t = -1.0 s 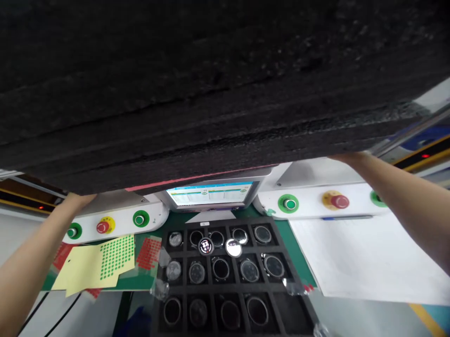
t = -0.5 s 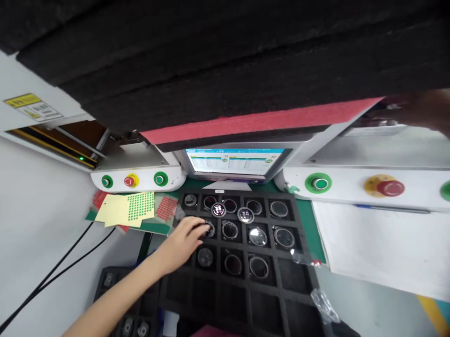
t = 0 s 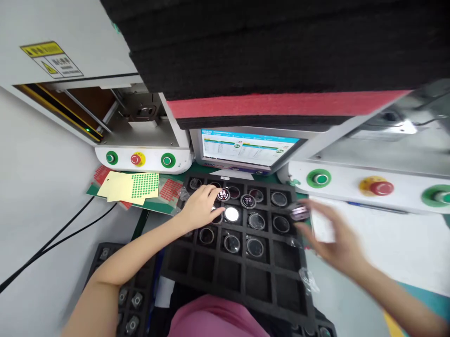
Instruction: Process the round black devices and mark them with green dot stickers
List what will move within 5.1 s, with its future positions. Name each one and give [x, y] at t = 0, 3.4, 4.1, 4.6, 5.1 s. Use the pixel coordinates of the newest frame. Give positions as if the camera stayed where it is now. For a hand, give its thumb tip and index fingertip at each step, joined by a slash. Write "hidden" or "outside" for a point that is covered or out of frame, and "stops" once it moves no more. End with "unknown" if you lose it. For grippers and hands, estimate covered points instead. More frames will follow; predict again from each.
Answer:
round black smartwatch: [223, 195] hidden [137, 114] stops
round black smartwatch: [300, 213] [248, 230] stops

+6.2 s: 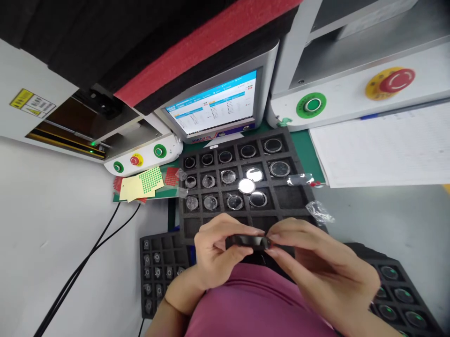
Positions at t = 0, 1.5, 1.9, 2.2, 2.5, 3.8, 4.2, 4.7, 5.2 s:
round black smartwatch: [247, 242] [242, 247] [236, 246] [236, 223] [230, 202] [243, 208] [248, 208] [289, 194] [293, 193]
clear protective film: [300, 179] [300, 179] [300, 179] [300, 179] [297, 179] [251, 214] [252, 214] hidden hidden
left hand: [258, 252]/[260, 232] [239, 258]/[254, 255] [237, 251]/[239, 236] [232, 222]/[234, 210] [232, 196]/[228, 198] [241, 214]/[251, 198] [244, 208]/[251, 208] [286, 199]/[289, 193] [291, 200]/[293, 193]

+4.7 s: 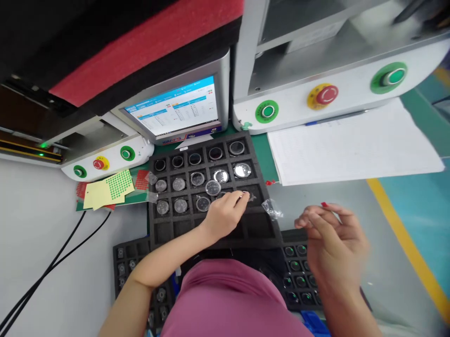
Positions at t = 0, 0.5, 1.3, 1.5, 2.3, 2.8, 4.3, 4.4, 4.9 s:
round black smartwatch: [213, 187] [213, 187] [209, 181] [209, 184] [219, 221] [224, 224] [218, 204] [216, 202] [227, 217]
clear protective film: [272, 209] [272, 209] [272, 209] [272, 209] [272, 209] [272, 209] [272, 209] [268, 216] [228, 222]
left hand: [243, 202]/[247, 196] [249, 201]/[251, 195] [208, 186]/[210, 182] [210, 186]/[212, 189] [218, 229]/[217, 221] [222, 233]/[221, 224] [207, 200]/[210, 208] [211, 205]/[211, 207] [193, 217]/[221, 215]
right hand: [306, 211]/[323, 210] [276, 209]/[287, 201] [258, 208]/[266, 201] [245, 210]/[251, 204] [226, 230]/[237, 228] [232, 234]/[246, 235] [271, 213]/[303, 202] [264, 216]/[292, 201] [219, 222]/[234, 202]

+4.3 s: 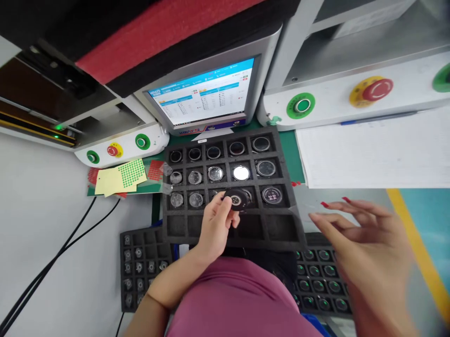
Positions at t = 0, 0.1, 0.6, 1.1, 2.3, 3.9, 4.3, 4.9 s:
round black smartwatch: [237, 199] [234, 198] [242, 216] [236, 212] [180, 232] [177, 226] stops
round black smartwatch: [127, 241] [127, 241] [127, 241] [127, 241] [127, 241] [123, 252] [157, 238] [235, 237]
clear protective film: [306, 208] [293, 217] [245, 221] [240, 217] hidden hidden hidden hidden
left hand: [236, 195]/[235, 203] [241, 200]/[237, 203] [223, 212]/[249, 212] [230, 214]/[243, 209] [170, 244]/[171, 237] [117, 244]/[117, 247] [149, 238]/[156, 227] [244, 237]/[249, 222]
right hand: [308, 215]/[346, 206] [304, 217]/[339, 204] [251, 220]/[271, 199] [247, 215]/[276, 195] unknown

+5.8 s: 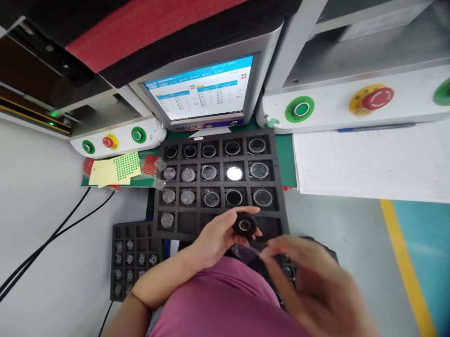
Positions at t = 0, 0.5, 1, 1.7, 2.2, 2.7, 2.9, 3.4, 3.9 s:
round black smartwatch: [244, 225] [231, 218] [230, 232] [239, 250] [243, 253] [243, 252] [240, 251] [240, 231] [253, 237]
clear protective film: [246, 252] [271, 184] [264, 187] stops
small red sticker: hidden hidden [237, 246] [243, 255] [248, 261] [239, 244] [236, 238] [229, 223] [243, 233]
left hand: [239, 210]/[257, 211] [225, 210]/[242, 203] [227, 245]/[240, 210] [237, 278]/[243, 226] [234, 276]/[241, 231] [231, 270]/[241, 231] [230, 268]/[239, 231] [217, 237]/[240, 221] [243, 249]/[242, 257]
right hand: [274, 242]/[283, 234] [280, 178]/[299, 169] [241, 237]/[252, 235] [247, 253]/[263, 237] [241, 263]/[268, 248] [240, 257]/[263, 243] [237, 258]/[255, 236] [257, 232]/[270, 214] [243, 236]/[261, 225]

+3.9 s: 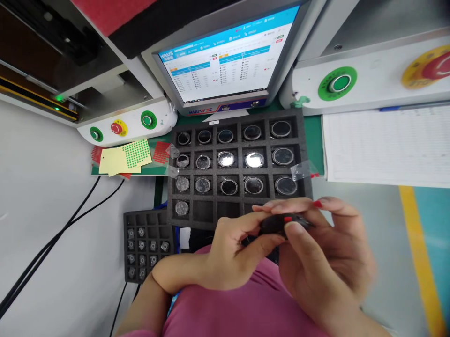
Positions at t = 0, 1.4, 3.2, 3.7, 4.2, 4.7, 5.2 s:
round black smartwatch: [283, 225] [277, 236] hidden [213, 169] stops
round black smartwatch: [141, 231] [141, 231] [141, 240] [138, 241] [121, 234] [223, 227] [274, 212]
clear protective film: hidden hidden hidden hidden hidden [224, 230] [309, 209]
small red sticker: [288, 219] [284, 237] hidden hidden [189, 179] hidden hidden
left hand: [290, 237]/[282, 246] [274, 248]/[290, 224] [146, 237]/[144, 239] [141, 235]/[140, 238] [150, 224]/[159, 213] [243, 239]/[251, 208] [285, 237]/[286, 205]
right hand: [290, 222]/[320, 210] [287, 236]/[322, 234] unknown

